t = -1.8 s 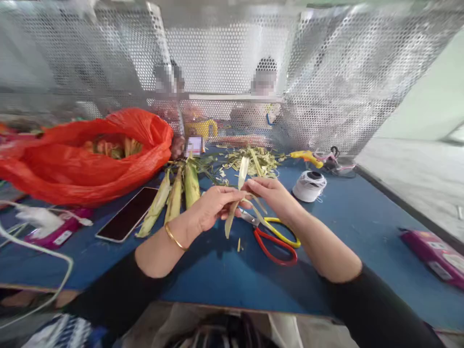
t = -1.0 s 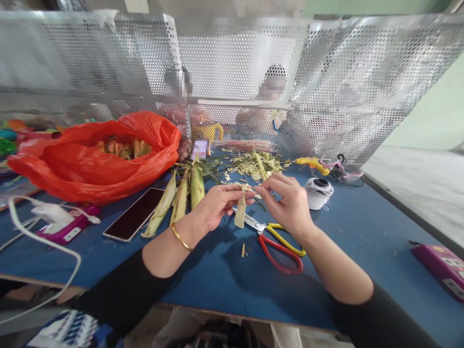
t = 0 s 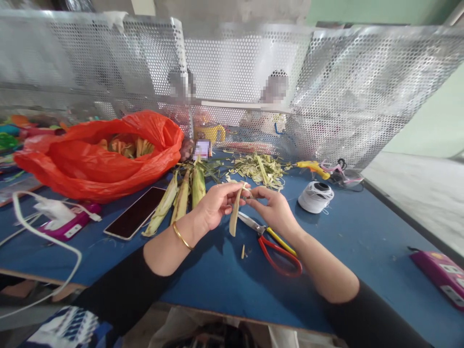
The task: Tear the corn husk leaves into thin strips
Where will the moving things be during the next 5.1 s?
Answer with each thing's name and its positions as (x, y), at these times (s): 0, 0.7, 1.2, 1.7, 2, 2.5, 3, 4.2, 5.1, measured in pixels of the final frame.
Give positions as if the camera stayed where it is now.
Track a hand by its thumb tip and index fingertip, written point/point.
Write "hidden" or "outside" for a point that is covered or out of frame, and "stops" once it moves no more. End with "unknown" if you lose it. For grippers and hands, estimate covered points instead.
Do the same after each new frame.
pale corn husk strips: (241, 192) (240, 193) (239, 194) (242, 196) (243, 195) (246, 199) (244, 194) (256, 204) (237, 196)
left hand: (245, 186)/(249, 188) (244, 183)/(245, 191) (243, 185)/(243, 192) (247, 188)/(247, 192) (245, 187)/(245, 192) (251, 191)/(247, 198) (243, 184)/(247, 191) (260, 215)/(258, 221) (245, 189)/(245, 193)
right hand: (246, 198)/(247, 200) (253, 197)/(255, 209) (250, 199)/(254, 213) (247, 197)/(253, 209) (248, 203)/(252, 211) (252, 197)/(246, 196) (261, 188)/(256, 190) (255, 188)/(257, 195) (246, 203)/(239, 205)

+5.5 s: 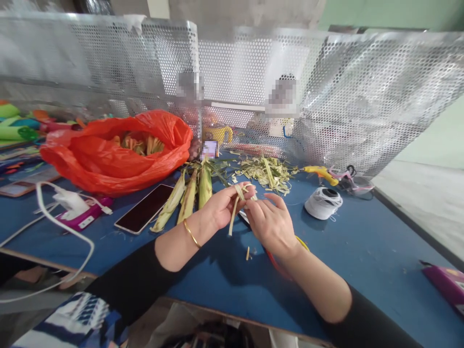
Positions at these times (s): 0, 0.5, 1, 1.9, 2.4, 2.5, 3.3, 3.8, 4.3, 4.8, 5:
pale corn husk strips: (239, 192) (247, 199) (252, 199) (250, 198) (245, 200) (247, 201) (257, 199) stops
left hand: (244, 187)/(247, 184) (254, 191)/(255, 192) (251, 195)/(256, 195) (252, 191)/(257, 193) (250, 186)/(250, 192) (254, 187)/(252, 194) (257, 198)/(257, 201) (259, 197)/(255, 198) (257, 196)/(255, 194) (255, 199)/(252, 194) (254, 199)/(249, 194)
right hand: (248, 208)/(245, 212) (254, 206)/(246, 209) (264, 193)/(263, 201) (252, 197)/(257, 208) (256, 202)/(250, 200) (259, 205)/(250, 196) (262, 196)/(267, 205) (262, 197)/(264, 196) (263, 199)/(262, 200) (266, 191)/(268, 206) (263, 199)/(266, 210)

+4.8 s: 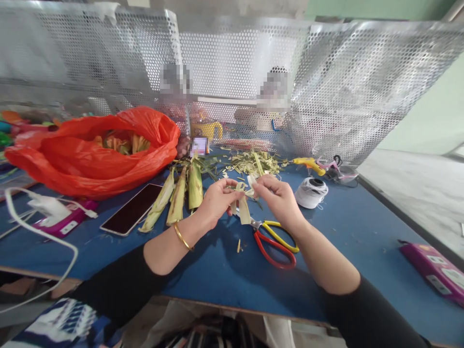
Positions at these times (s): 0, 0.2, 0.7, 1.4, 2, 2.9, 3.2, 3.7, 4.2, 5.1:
pale corn husk strips: (244, 192) (243, 193) (243, 196) (247, 204) (253, 217) (249, 197) (246, 193) (246, 192) (250, 194) (240, 188)
left hand: (244, 193)/(241, 188) (243, 193)/(238, 188) (246, 198)/(241, 192) (249, 208)/(248, 205) (261, 225)/(260, 227) (254, 203)/(254, 203) (253, 198)/(252, 196) (247, 193)/(249, 187) (251, 196)/(247, 193) (243, 192)/(237, 192)
right hand: (252, 184)/(256, 198) (250, 192)/(255, 203) (249, 199)/(255, 209) (245, 189)/(253, 202) (247, 190)/(254, 196) (256, 192)/(252, 190) (250, 197)/(251, 195) (251, 196)/(253, 191) (256, 186)/(257, 192) (238, 204)/(238, 209)

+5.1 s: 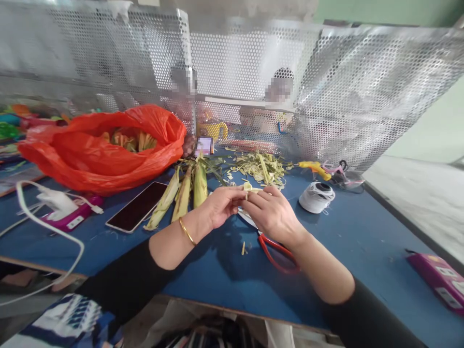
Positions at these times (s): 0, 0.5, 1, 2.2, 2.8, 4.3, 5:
pale corn husk strips: (246, 190) (244, 192) (241, 192) (240, 186) (245, 193) (243, 192) (255, 207)
left hand: (250, 194)/(244, 194) (252, 192)/(252, 191) (251, 193)/(247, 191) (247, 178)/(245, 188) (248, 184)/(251, 193) (255, 193)/(249, 196) (267, 215)/(257, 224)
right hand: (245, 206)/(244, 211) (256, 224)/(243, 201) (253, 196)/(257, 208) (261, 191)/(266, 206) (265, 189)/(258, 182) (251, 200)/(253, 208) (251, 197)/(255, 202)

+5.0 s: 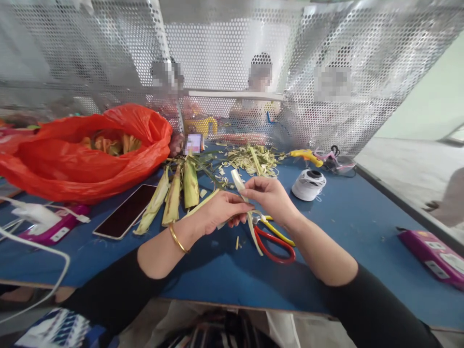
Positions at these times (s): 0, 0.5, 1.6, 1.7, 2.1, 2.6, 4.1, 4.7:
pale corn husk strips: (245, 201) (240, 196) (237, 180) (235, 181) (233, 180) (231, 184) (245, 202) (238, 164)
left hand: (258, 207)/(248, 218) (248, 188)/(247, 198) (242, 184)/(241, 180) (240, 183)/(239, 181) (236, 181)/(237, 178) (245, 183)/(238, 186) (254, 204)/(245, 212) (240, 162)/(240, 161)
right hand: (240, 191)/(245, 196) (249, 183)/(245, 190) (230, 195)/(239, 207) (232, 196)/(241, 207) (246, 183)/(245, 197) (241, 190)/(245, 206) (244, 186)/(247, 191) (247, 163)/(246, 173)

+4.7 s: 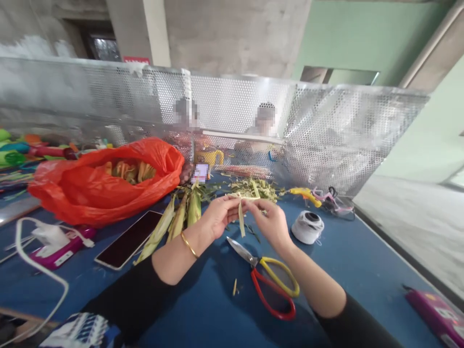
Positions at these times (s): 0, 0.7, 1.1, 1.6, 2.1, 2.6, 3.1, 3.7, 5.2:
pale corn husk strips: (241, 203) (241, 204) (239, 202) (245, 208) (250, 214) (253, 216) (241, 220) (234, 210) (239, 205)
left hand: (242, 201)/(243, 200) (240, 202)/(245, 200) (244, 200)/(244, 198) (251, 211)/(251, 213) (252, 224)/(257, 225) (256, 227)/(254, 234) (245, 213)/(247, 216) (240, 201)/(242, 201) (238, 199)/(244, 203)
right hand: (248, 203)/(247, 212) (239, 218)/(239, 218) (239, 218)/(237, 228) (256, 205)/(251, 204) (249, 209)/(249, 219) (255, 204)/(258, 210) (251, 213)/(249, 218) (246, 219)/(240, 219) (249, 211)/(246, 206)

